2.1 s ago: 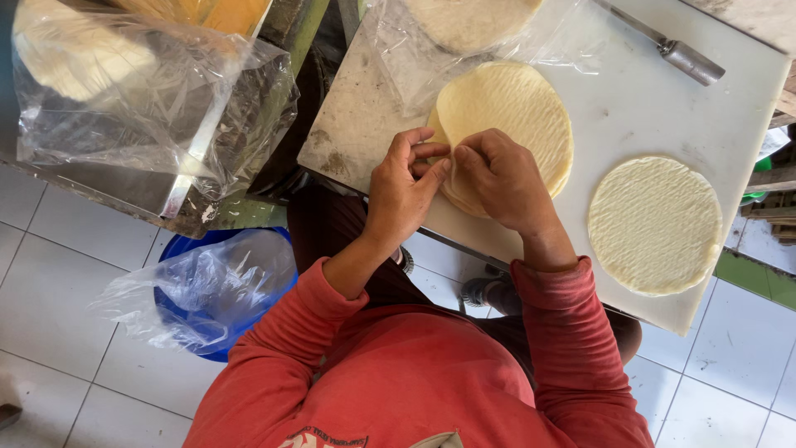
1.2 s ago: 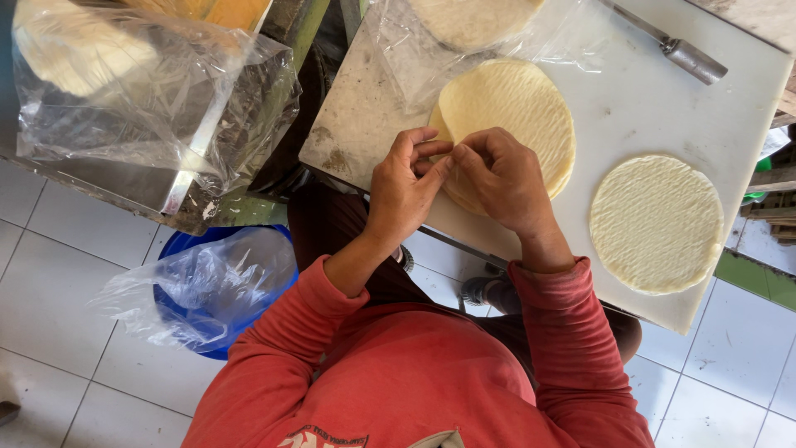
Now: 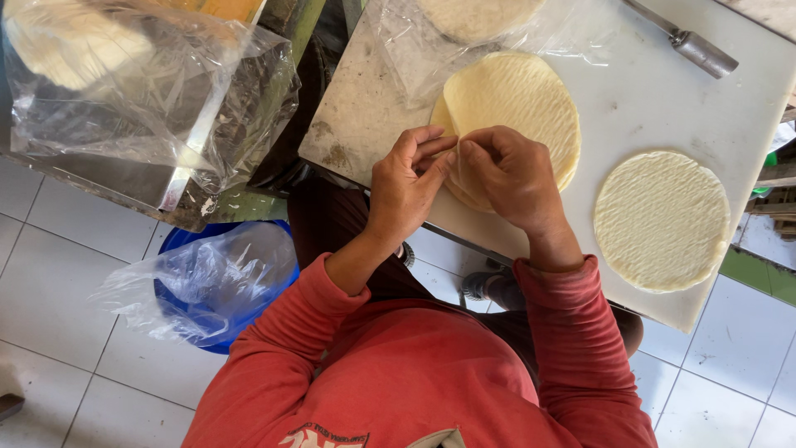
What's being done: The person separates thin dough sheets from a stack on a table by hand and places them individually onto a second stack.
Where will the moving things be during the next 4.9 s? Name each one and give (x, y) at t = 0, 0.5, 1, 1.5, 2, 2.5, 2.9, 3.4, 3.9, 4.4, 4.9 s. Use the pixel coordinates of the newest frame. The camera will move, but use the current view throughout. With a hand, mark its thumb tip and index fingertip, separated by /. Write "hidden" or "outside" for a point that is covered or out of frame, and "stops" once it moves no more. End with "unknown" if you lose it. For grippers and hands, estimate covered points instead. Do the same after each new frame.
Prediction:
thin round dough sheet: (514, 116) (510, 115) (513, 115) (514, 116) (519, 114) (518, 112) (518, 110) (523, 112) (527, 110) (544, 105) (536, 106)
left hand: (453, 155)/(441, 129) (452, 155)/(438, 131) (453, 156)/(441, 134) (448, 148)/(436, 128) (451, 152)/(433, 122) (442, 150)/(430, 120) (452, 149)/(438, 126) (459, 148)/(452, 134) (461, 141)/(461, 123) (463, 140)/(468, 120) (473, 113)/(476, 109)
right hand: (467, 146)/(466, 147) (463, 147)/(466, 148) (462, 147)/(464, 147) (460, 152)/(464, 152) (455, 154)/(462, 152) (464, 149)/(470, 146) (459, 151)/(469, 147) (453, 155)/(471, 143) (478, 141)/(486, 133) (506, 139)/(500, 128) (502, 146)/(494, 124)

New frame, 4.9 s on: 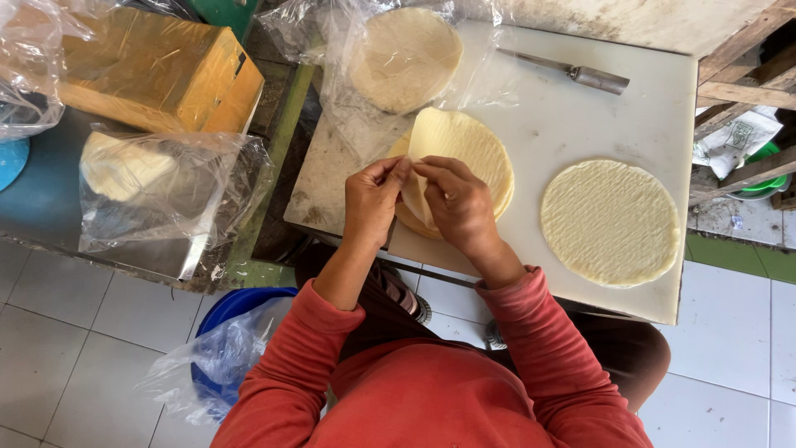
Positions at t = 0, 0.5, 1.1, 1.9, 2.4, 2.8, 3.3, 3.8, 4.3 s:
thin round dough sheet: (450, 147) (453, 147) (455, 147) (466, 145) (475, 169) (486, 178) (542, 169) (689, 194) (622, 206)
thin round dough sheet: hidden hidden hidden hidden hidden (458, 178) (438, 160) (439, 191) (437, 189)
left hand: (406, 162)/(413, 160) (422, 170)/(427, 167) (427, 152)/(431, 153) (460, 148)/(458, 132) (473, 138)/(481, 137) (453, 129)/(464, 134) (393, 122)/(415, 112) (399, 142)/(419, 138) (401, 142)/(420, 137)
right hand: (431, 180)/(420, 166) (435, 159)/(453, 145) (446, 162)/(448, 161) (476, 141)/(478, 140) (482, 134)/(486, 145) (503, 132)/(490, 140) (621, 133)/(601, 139) (713, 127)/(699, 143) (591, 248)/(585, 234)

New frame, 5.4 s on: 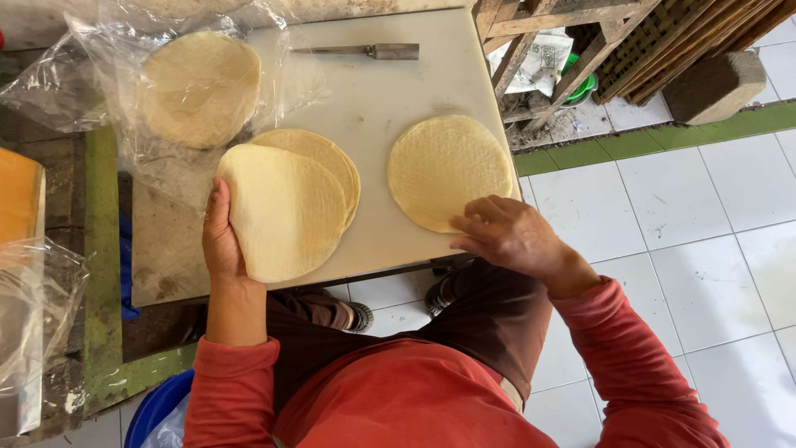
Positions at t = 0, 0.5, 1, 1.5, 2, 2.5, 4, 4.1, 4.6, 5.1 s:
thin round dough sheet: (284, 212) (289, 212) (291, 212) (289, 215) (277, 200) (282, 196) (284, 201) (279, 203) (269, 197) (271, 195)
left hand: (214, 180)/(240, 163) (221, 180)/(246, 163) (227, 182)/(246, 169) (241, 180)/(253, 175) (229, 210)/(250, 191) (274, 238)/(261, 213) (257, 235)/(243, 214) (255, 232)/(234, 209) (290, 241)/(280, 216) (292, 238)/(274, 206)
right hand: (460, 243)/(458, 221) (487, 144)/(496, 127) (494, 141)/(499, 132) (412, 177)/(412, 146) (268, 241)/(260, 210) (284, 222)/(276, 221) (280, 263)/(280, 225) (275, 279)/(276, 239) (306, 222)/(295, 221) (309, 223)/(300, 209)

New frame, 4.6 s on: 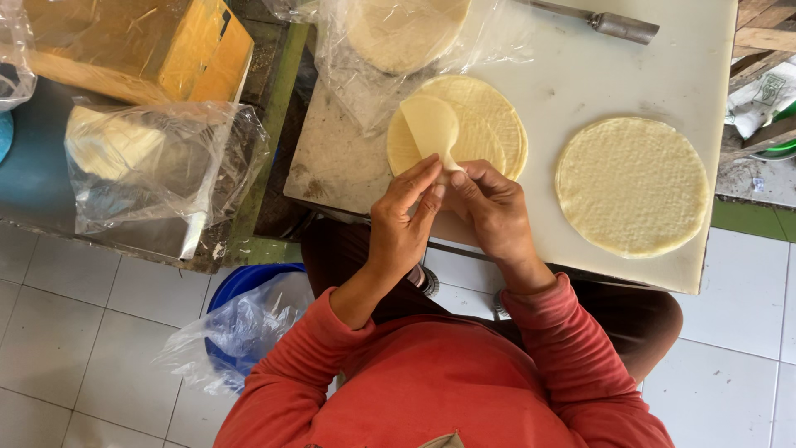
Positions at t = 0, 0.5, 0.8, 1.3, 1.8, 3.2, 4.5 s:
left hand: (440, 190)/(441, 163) (444, 188)/(445, 151) (444, 188)/(445, 148) (441, 187)/(444, 147) (439, 190)/(448, 154) (444, 200)/(447, 163) (423, 199)/(409, 168)
right hand: (459, 178)/(448, 173) (462, 180)/(458, 163) (461, 182)/(461, 165) (459, 189)/(462, 167) (457, 192)/(461, 168) (450, 191)/(461, 176) (417, 213)/(432, 192)

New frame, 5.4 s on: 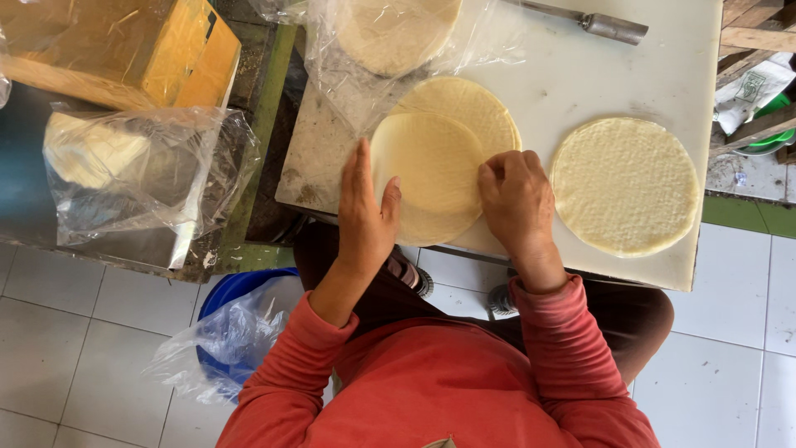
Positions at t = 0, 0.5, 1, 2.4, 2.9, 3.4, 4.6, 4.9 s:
thin round dough sheet: (427, 174) (415, 167) (421, 177) (545, 176) (624, 178) (730, 197) (629, 190) (628, 189)
thin round dough sheet: hidden hidden (406, 176) (415, 182) (424, 171) (415, 188) (418, 190) (423, 186)
left hand: (398, 177)/(361, 136) (426, 191)/(425, 172) (420, 194)/(423, 177) (358, 149)/(381, 138) (357, 132)/(365, 131) (360, 138)/(366, 138) (381, 142)/(386, 141) (381, 138)/(385, 136)
right hand: (485, 166)/(493, 168) (448, 185)/(455, 173) (449, 185)/(451, 176) (607, 137)/(592, 148) (734, 119)/(723, 130) outside (672, 151)/(689, 139) (673, 158)/(693, 136)

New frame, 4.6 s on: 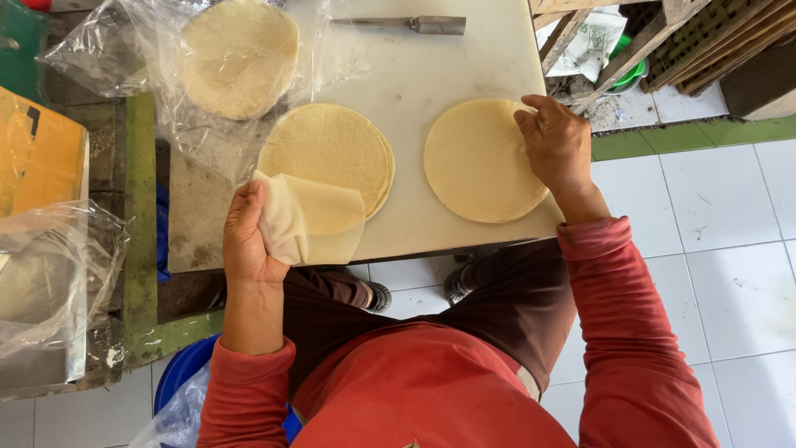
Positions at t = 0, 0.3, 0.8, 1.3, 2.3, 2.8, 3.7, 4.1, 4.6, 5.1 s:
thin round dough sheet: (485, 161) (485, 160) (489, 158) (526, 148) (526, 148) (526, 148) (526, 148) (526, 148) hidden hidden
thin round dough sheet: (308, 220) (307, 216) (310, 214) (401, 164) (427, 239) (413, 232) (491, 175) (489, 167) (496, 160) (489, 159)
left hand: (253, 188)/(259, 185) (246, 185)/(250, 182) (251, 178)/(260, 174) (461, 212)/(461, 187) (387, 227)/(403, 219) (372, 224)/(389, 210) (442, 153)/(445, 149) (446, 149)/(438, 156) (457, 163)/(437, 113) (466, 164)/(432, 119)
right hand: (518, 113)/(528, 99) (523, 118)/(530, 95) (528, 117)/(536, 96) (522, 166)/(432, 166) (480, 251)/(464, 230) (472, 245)/(449, 235) (555, 154)/(558, 139) (551, 149)/(559, 131) (551, 147)/(550, 128) (537, 145)/(549, 116)

